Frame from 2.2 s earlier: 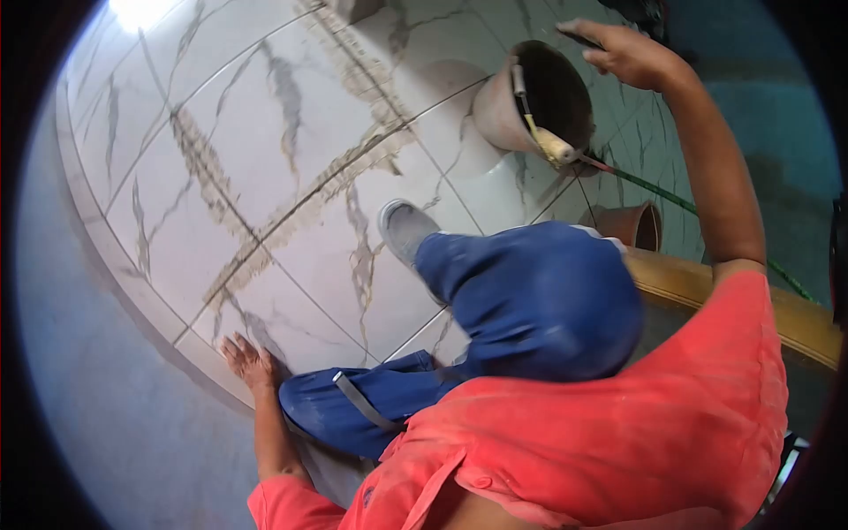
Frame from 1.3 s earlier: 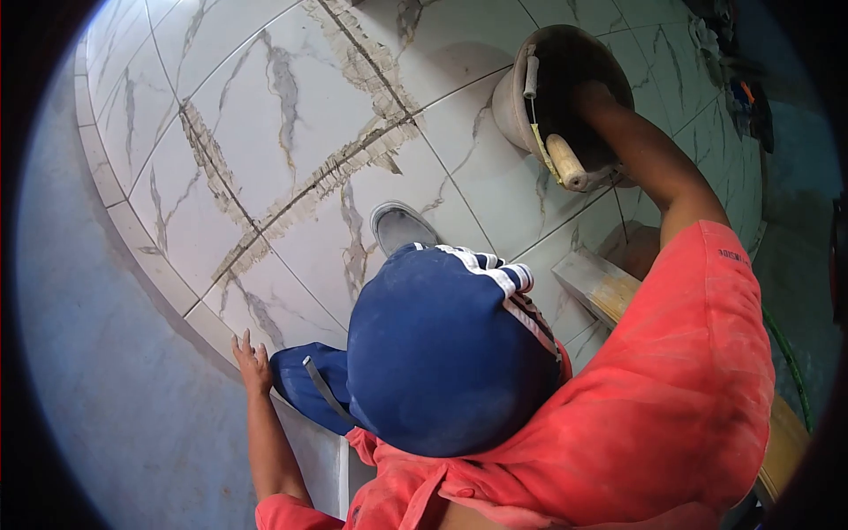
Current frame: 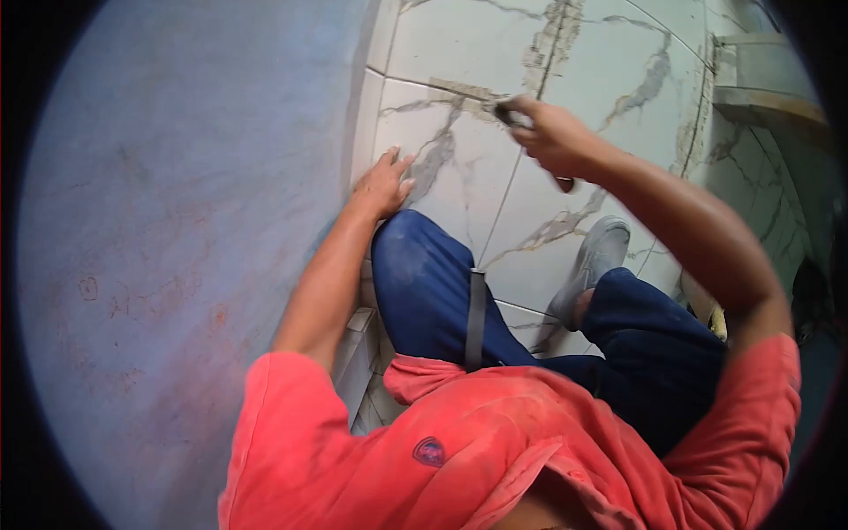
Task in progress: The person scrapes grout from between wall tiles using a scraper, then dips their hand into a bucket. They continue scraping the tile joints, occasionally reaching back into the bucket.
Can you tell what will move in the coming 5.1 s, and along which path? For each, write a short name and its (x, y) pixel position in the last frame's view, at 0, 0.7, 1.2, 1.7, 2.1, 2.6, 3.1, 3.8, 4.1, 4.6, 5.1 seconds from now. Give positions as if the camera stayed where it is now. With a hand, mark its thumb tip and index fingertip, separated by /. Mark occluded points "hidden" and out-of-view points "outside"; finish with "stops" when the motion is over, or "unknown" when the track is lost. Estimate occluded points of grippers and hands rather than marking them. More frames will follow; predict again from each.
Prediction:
small metal scraper: (517, 122) (423, 102) (429, 99) (416, 96) (404, 95) (390, 109) (418, 92) (426, 95) (435, 96) (451, 115) (466, 115)
left hand: (410, 186)/(412, 152) (362, 186)/(363, 165) (383, 191)/(384, 172) (386, 188)/(386, 172) (383, 187)/(385, 175) (372, 192)/(376, 177) (369, 191)/(379, 177) (371, 192)/(379, 183) (369, 199)/(379, 187) (370, 192)/(378, 180) (370, 190)/(381, 183)
right hand: (518, 137)/(506, 114) (417, 111)/(434, 91) (424, 109)/(440, 89) (408, 106)/(425, 88) (399, 108)/(415, 87) (391, 113)/(405, 94) (411, 105)/(430, 87) (418, 107)/(434, 91) (427, 111)/(445, 91) (445, 123)/(463, 103) (460, 121)/(477, 101)

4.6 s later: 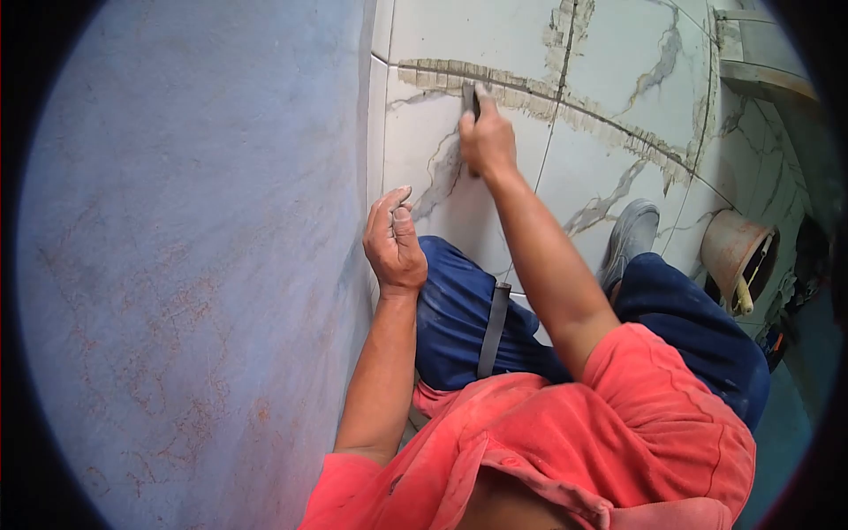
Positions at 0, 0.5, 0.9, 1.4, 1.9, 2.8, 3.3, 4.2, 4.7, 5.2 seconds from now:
small metal scraper: (472, 103) (489, 102) (509, 96) (520, 132) (482, 91) (462, 93) (446, 103) (420, 91) (407, 97) (502, 45)
left hand: (401, 206)/(405, 188) (400, 203)/(408, 192) (404, 202)/(406, 185) (397, 190)/(403, 179) stops
right hand: (467, 113)/(482, 88) (485, 110)/(499, 85) (504, 103)/(517, 83) (518, 135)/(533, 111) (479, 102)/(491, 86) (459, 103)/(470, 85) (446, 110)/(458, 89) (421, 100)/(433, 83) (409, 106)/(420, 82) (488, 66)/(497, 41)

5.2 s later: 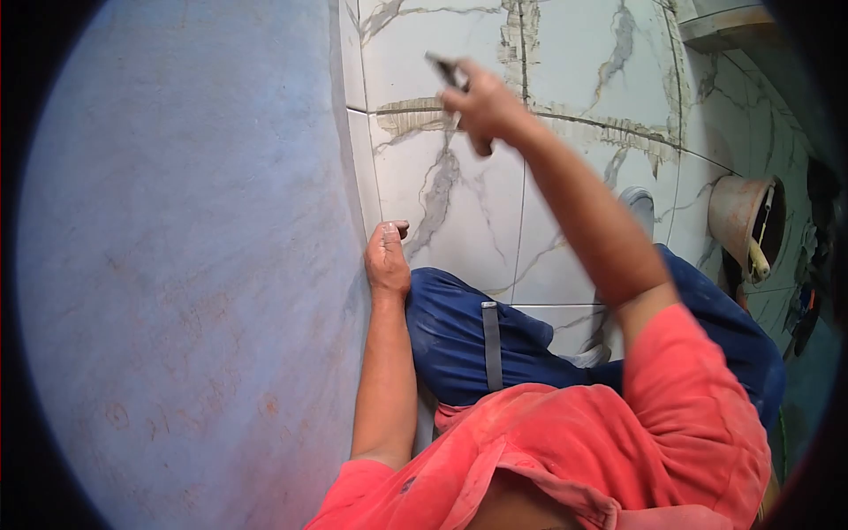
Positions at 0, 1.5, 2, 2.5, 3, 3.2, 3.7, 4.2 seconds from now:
small metal scraper: (450, 76) hidden (773, 254) (785, 170) (385, 122) (366, 120) (358, 121) (371, 132)
left hand: (389, 222)/(403, 224) (401, 246)/(393, 241) (404, 249)/(395, 240) (435, 239)/(424, 232) (425, 269)/(406, 250) (415, 272)/(404, 249) (410, 273)/(399, 250) (413, 270)/(407, 251)
right hand: (441, 98)/(447, 73) (750, 234)/(747, 233) (781, 255)/(776, 254) (801, 177)/(776, 168) (387, 132)/(386, 122) (368, 135)/(370, 120) (359, 134)/(362, 116) (376, 140)/(370, 125)

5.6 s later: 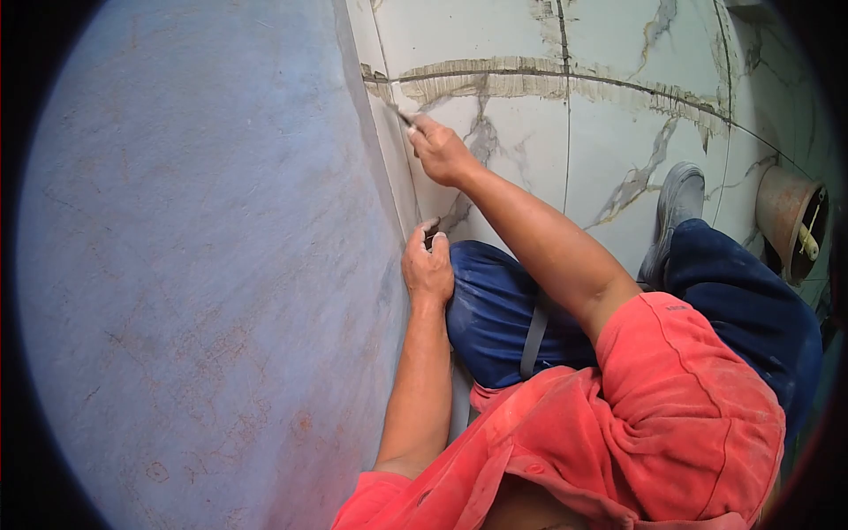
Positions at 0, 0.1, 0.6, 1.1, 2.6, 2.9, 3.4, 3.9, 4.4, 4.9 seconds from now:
small metal scraper: (407, 121) (404, 91) (404, 113) (382, 91) (394, 118) (385, 90) (395, 112) (398, 103) (374, 87) (394, 115)
right hand: (408, 126)/(404, 108) (406, 113)/(403, 99) (406, 116)/(401, 99) (386, 103)/(386, 83) (402, 123)/(392, 100) (390, 100)/(388, 79) (400, 121)/(393, 101) (400, 117)/(395, 97) (381, 103)/(376, 87) (397, 126)/(390, 107)

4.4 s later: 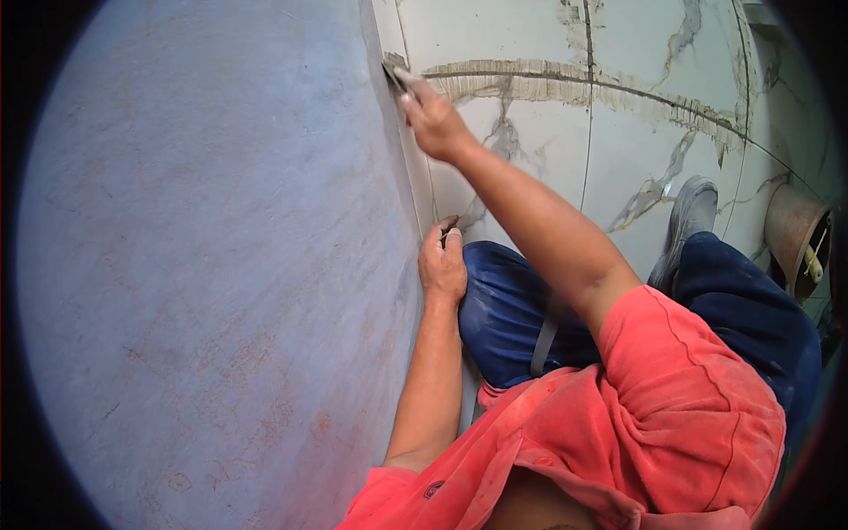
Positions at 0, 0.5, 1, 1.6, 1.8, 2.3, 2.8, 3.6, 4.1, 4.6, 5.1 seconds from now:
small metal scraper: (399, 83) (417, 113) (427, 112) (418, 91) (405, 86) (409, 102) (406, 103) (426, 116) (414, 82) (400, 89) (414, 116)
right hand: (405, 100)/(400, 83) (420, 124)/(413, 104) (427, 121)/(423, 107) (418, 104)/(416, 85) (412, 98)/(411, 76) (412, 113)/(410, 92) (411, 118)/(406, 95) (428, 126)/(421, 108) (413, 94)/(411, 77) (410, 103)/(404, 82) (419, 129)/(411, 107)

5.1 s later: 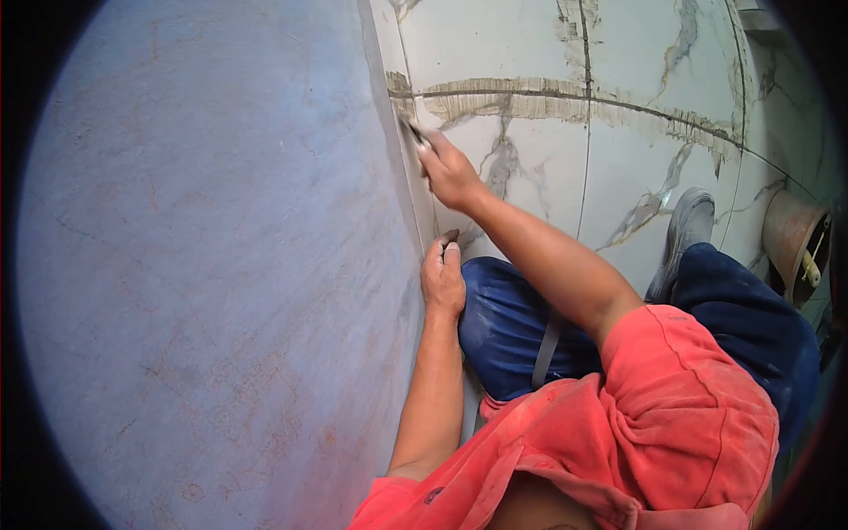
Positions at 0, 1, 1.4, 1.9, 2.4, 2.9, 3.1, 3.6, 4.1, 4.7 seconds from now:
small metal scraper: (416, 135) (434, 100) (424, 105) (429, 131) (444, 127) hidden hidden hidden hidden (831, 275)
right hand: (421, 148)/(412, 126) (444, 118)/(442, 91) (426, 131)/(427, 99) (439, 149)/(435, 115) (444, 149)/(450, 111) unknown

